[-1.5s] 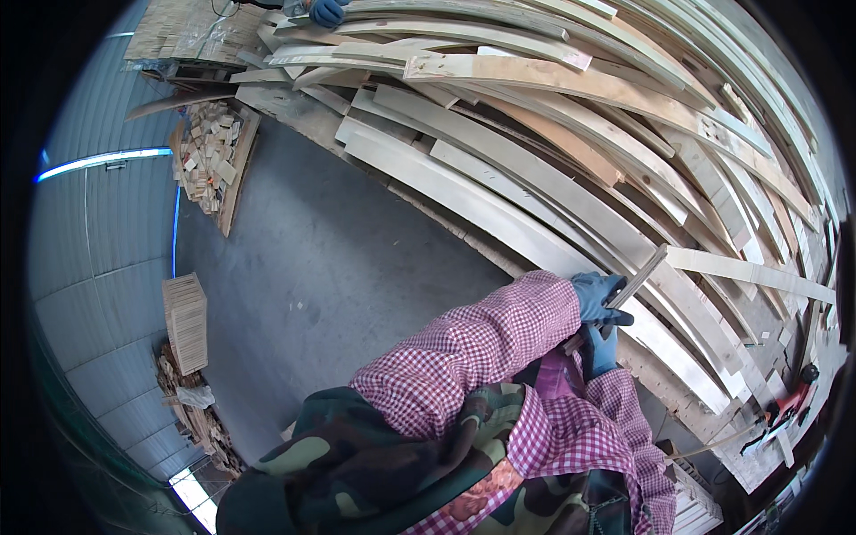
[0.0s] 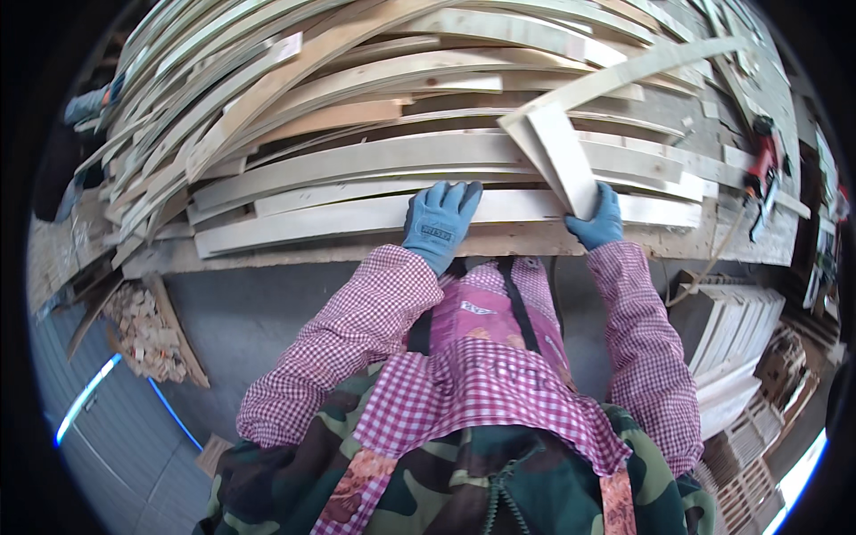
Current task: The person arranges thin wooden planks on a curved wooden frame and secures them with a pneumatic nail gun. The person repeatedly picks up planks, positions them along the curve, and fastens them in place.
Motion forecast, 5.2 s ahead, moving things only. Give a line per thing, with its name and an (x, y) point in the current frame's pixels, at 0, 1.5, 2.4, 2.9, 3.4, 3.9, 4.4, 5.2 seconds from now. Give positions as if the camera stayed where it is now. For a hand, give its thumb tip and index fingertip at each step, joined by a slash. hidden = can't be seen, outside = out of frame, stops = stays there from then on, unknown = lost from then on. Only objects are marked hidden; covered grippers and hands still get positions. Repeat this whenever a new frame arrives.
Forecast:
pair of short pale wooden slats: (558, 160) (573, 159) (564, 160) (543, 160) (531, 164) (705, 134) (710, 140) (710, 140)
left hand: (462, 231)/(478, 185) (412, 236)/(410, 197) (405, 237)/(402, 197) (481, 221)/(409, 205) (478, 204)/(389, 203) (478, 205)/(385, 201) unknown
right hand: (567, 217)/(593, 183) (577, 213)/(601, 184) (569, 215)/(598, 183) (555, 219)/(582, 185) (553, 228)/(568, 191) (696, 168)/(715, 162) (676, 221)/(675, 217) (666, 212)/(669, 208)

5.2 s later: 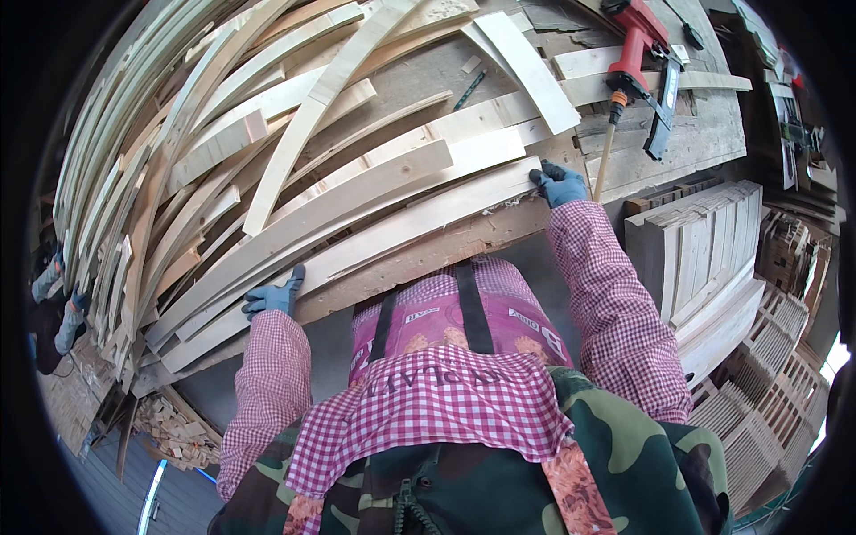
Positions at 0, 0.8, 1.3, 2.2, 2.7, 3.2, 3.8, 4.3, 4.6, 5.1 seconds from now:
long curved pale plank: (341, 234) (341, 234) (306, 248) (246, 192) (268, 270) (279, 281) (321, 266) (336, 253) (335, 242) (326, 249)
long curved greyish plank: (308, 221) (308, 221) (305, 221) (250, 166) (233, 174) stops
left hand: (293, 285)/(256, 276) (316, 263)/(253, 295) stops
right hand: (529, 174)/(539, 165) (485, 182)/(492, 125) (465, 171)/(432, 134) (464, 25)/outside (494, 203)/(481, 189) (475, 187)/(463, 172) (440, 227)/(426, 207) (447, 228)/(419, 202) (459, 220)/(436, 179) (461, 221)/(447, 181)

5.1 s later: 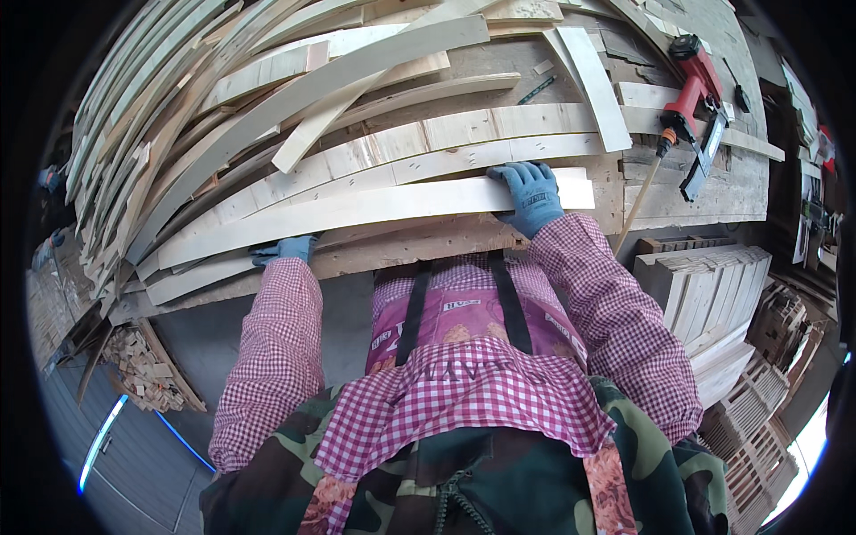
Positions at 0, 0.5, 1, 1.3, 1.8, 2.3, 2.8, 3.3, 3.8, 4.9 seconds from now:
long curved pale plank: (354, 209) (361, 206) (361, 204) (360, 203) (361, 208) (358, 219) (358, 224) (358, 225) (301, 237) (318, 230)
right hand: (497, 213)/(493, 171) (501, 216)/(489, 170) (495, 218)/(487, 172) (496, 216)/(488, 170) (487, 216)/(482, 172) (488, 219)/(478, 174) (485, 224)/(473, 179) (491, 210)/(470, 181) (508, 212)/(491, 172) (506, 212)/(489, 175)

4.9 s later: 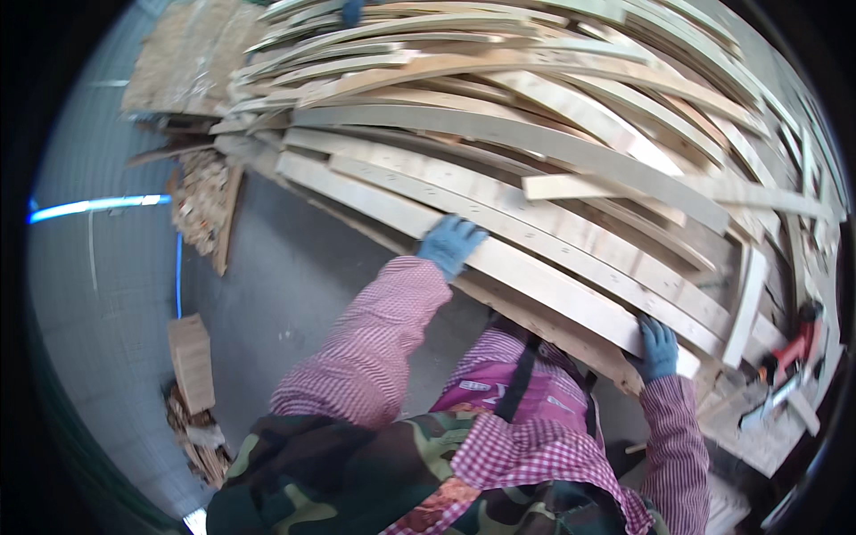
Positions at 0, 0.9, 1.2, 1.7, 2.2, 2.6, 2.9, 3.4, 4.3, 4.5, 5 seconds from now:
long curved pale plank: (495, 258) (575, 302) (587, 302) (588, 304) (587, 304) (577, 300) (575, 299) (565, 306) (597, 307) (609, 315) (614, 317)
left hand: (460, 263)/(479, 233) (594, 332)/(618, 296) (600, 338)/(619, 297) (605, 340)/(622, 300) (597, 334)/(622, 298) (596, 335)/(621, 299) (601, 340)/(622, 300) (602, 348)/(622, 313) (584, 329)/(610, 291) (578, 321)/(607, 286) (576, 318)/(605, 284)
right hand: (630, 351)/(642, 318) (626, 353)/(654, 326) (668, 363)/(685, 357) (669, 360)/(682, 354) (669, 362)/(682, 355) (670, 364)/(684, 358) (666, 363)/(686, 361) (663, 372)/(684, 374) (654, 365)/(681, 361) (661, 371)/(679, 361) (657, 374)/(674, 357)

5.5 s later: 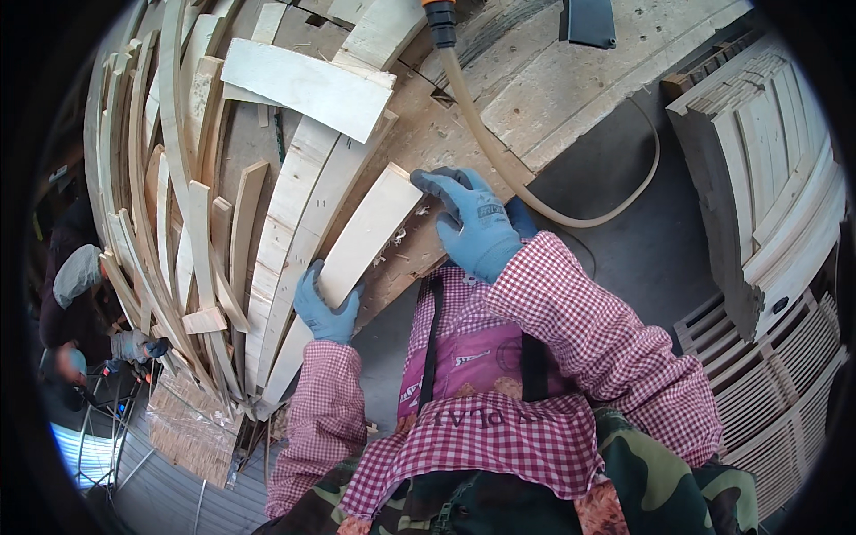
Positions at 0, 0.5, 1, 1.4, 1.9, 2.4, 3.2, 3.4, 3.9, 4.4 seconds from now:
long curved pale plank: (312, 305) (312, 308) (312, 304) (315, 308) (318, 300) stops
left hand: (357, 289)/(316, 265) (355, 289)/(317, 265) (363, 292)/(316, 259) (367, 291)/(322, 256) (402, 268)/(339, 233) (405, 241)/(349, 208) (397, 243)/(346, 210) stops
right hand: (444, 216)/(422, 178) (448, 217)/(423, 177) (404, 206)/(422, 175) (417, 207)/(430, 178) (427, 204)/(438, 175) (427, 224)/(424, 181) (450, 214)/(441, 167) (449, 219)/(437, 165) (442, 220)/(432, 171) (439, 223)/(429, 177)

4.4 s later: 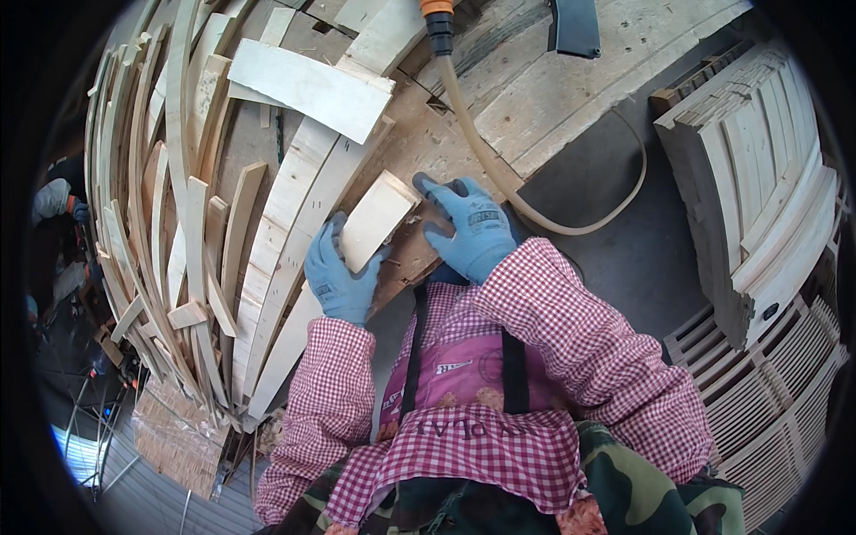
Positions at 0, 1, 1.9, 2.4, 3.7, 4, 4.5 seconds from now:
red pneumatic nail gun: (506, 4) (506, 4) (506, 4) (506, 4) (752, 113) (548, 212) (557, 180)
left hand: (383, 250)/(336, 216) (383, 249)/(340, 216) (385, 248)/(341, 211) (390, 248)/(343, 210) (416, 233)/(374, 201) (423, 230)/(378, 195) (420, 228)/(382, 194)
right hand: (432, 228)/(423, 183) (430, 232)/(418, 192) (433, 230)/(420, 190) (425, 239)/(419, 181) (751, 263)/(732, 179) (554, 302)/(561, 306) (564, 266)/(569, 267)

